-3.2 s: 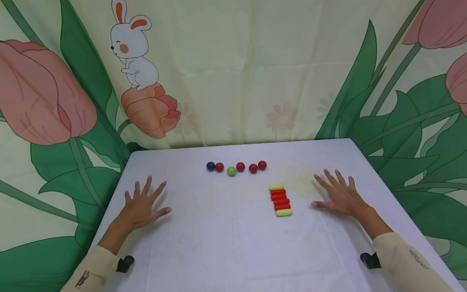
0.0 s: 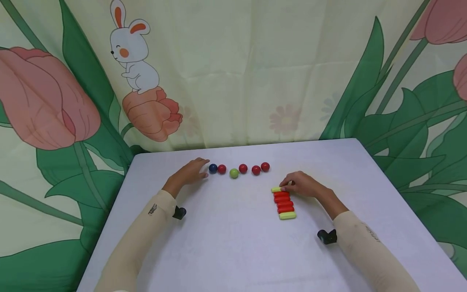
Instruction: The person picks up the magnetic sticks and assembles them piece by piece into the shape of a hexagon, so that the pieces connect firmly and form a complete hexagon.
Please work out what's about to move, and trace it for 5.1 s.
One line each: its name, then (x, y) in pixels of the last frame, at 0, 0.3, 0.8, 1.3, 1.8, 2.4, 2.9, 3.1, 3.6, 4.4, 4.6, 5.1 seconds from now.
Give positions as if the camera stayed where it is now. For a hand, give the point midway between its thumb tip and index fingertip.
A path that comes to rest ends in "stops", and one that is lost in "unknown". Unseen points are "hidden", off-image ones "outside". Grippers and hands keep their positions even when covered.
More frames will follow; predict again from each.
dark blue magnetic ball: (213, 169) (213, 169) (213, 169) (211, 170) (210, 172) (207, 179) (208, 186) (211, 190) (217, 195) (218, 198) (218, 198) (220, 202)
yellow-green magnetic stick: (278, 190) (278, 189) (277, 186) (276, 186) (275, 185) (276, 183) (271, 185) (268, 186) (261, 188) (247, 192) (245, 194) (242, 197)
left hand: (211, 169) (215, 169) (217, 171) (215, 172) (213, 175) (210, 182) (212, 190) (216, 194) (222, 199) (223, 201) (224, 201) (226, 206)
right hand: (284, 190) (284, 190) (283, 188) (281, 188) (280, 187) (280, 186) (276, 187) (273, 188) (266, 190) (253, 194) (250, 196) (246, 198)

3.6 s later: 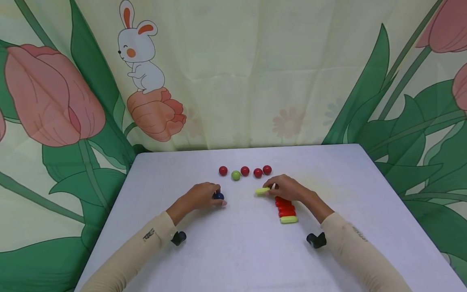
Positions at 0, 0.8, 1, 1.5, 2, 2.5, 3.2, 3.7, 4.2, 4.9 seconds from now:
dark blue magnetic ball: (219, 196) (220, 199) (220, 199) (222, 203) stops
yellow-green magnetic stick: (263, 191) (249, 194) (247, 196) (243, 198) (240, 200) (235, 201) (235, 202) stops
left hand: (224, 201) (225, 203) (225, 203) (227, 207) (229, 208) (228, 208) (230, 207) stops
right hand: (268, 192) (254, 196) (252, 198) (248, 200) (244, 201) (239, 202) stops

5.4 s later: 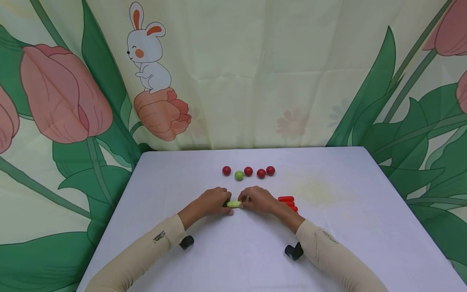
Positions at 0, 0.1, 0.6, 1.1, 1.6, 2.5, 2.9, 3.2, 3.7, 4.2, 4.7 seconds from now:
green magnetic ball: (239, 175) (239, 175) (239, 175) (239, 175) (239, 175) (238, 180) (241, 183) (244, 184) (249, 190) (250, 195) (251, 196)
right hand: (241, 205) (241, 205) (242, 204) (244, 184) (239, 177) (239, 181) (240, 184) (244, 187) (249, 192) (251, 197) (251, 199)

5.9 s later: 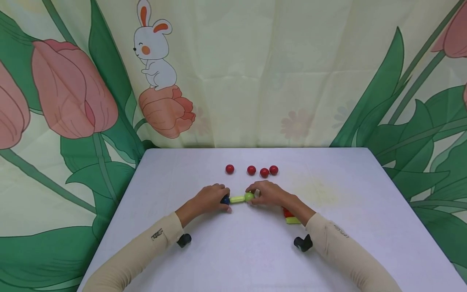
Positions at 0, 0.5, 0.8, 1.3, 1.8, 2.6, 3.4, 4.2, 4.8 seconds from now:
left hand: (232, 205) (232, 204) (233, 204) (236, 203) (248, 202) stops
right hand: (249, 199) (250, 199) (250, 199) (251, 199) (254, 200) (258, 197) (283, 193) (297, 198) (294, 198)

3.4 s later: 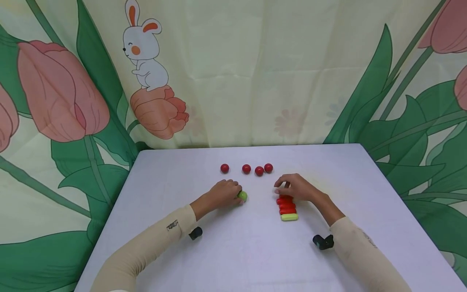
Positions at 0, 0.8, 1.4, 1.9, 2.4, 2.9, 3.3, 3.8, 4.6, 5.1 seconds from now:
red magnetic stick: (285, 197) (286, 195) (284, 193) (279, 191) (270, 189) (264, 190) (256, 190) (252, 191) stops
right hand: (278, 191) (292, 196) (289, 195) (283, 193) (275, 191) (268, 192) (261, 192) (256, 193) (256, 193) (256, 189)

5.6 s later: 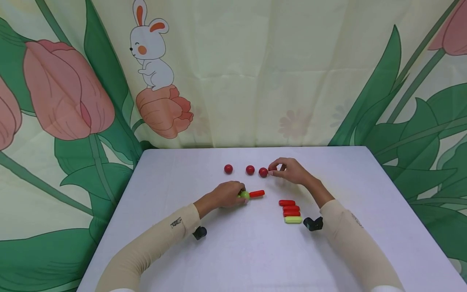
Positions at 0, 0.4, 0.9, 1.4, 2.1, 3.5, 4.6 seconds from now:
red magnetic ball: (272, 169) (272, 169) (272, 169) (273, 169) (271, 170) (276, 173) (276, 181)
right hand: (272, 172) (277, 166) (276, 168) (273, 170) (271, 171) (277, 176) (278, 183)

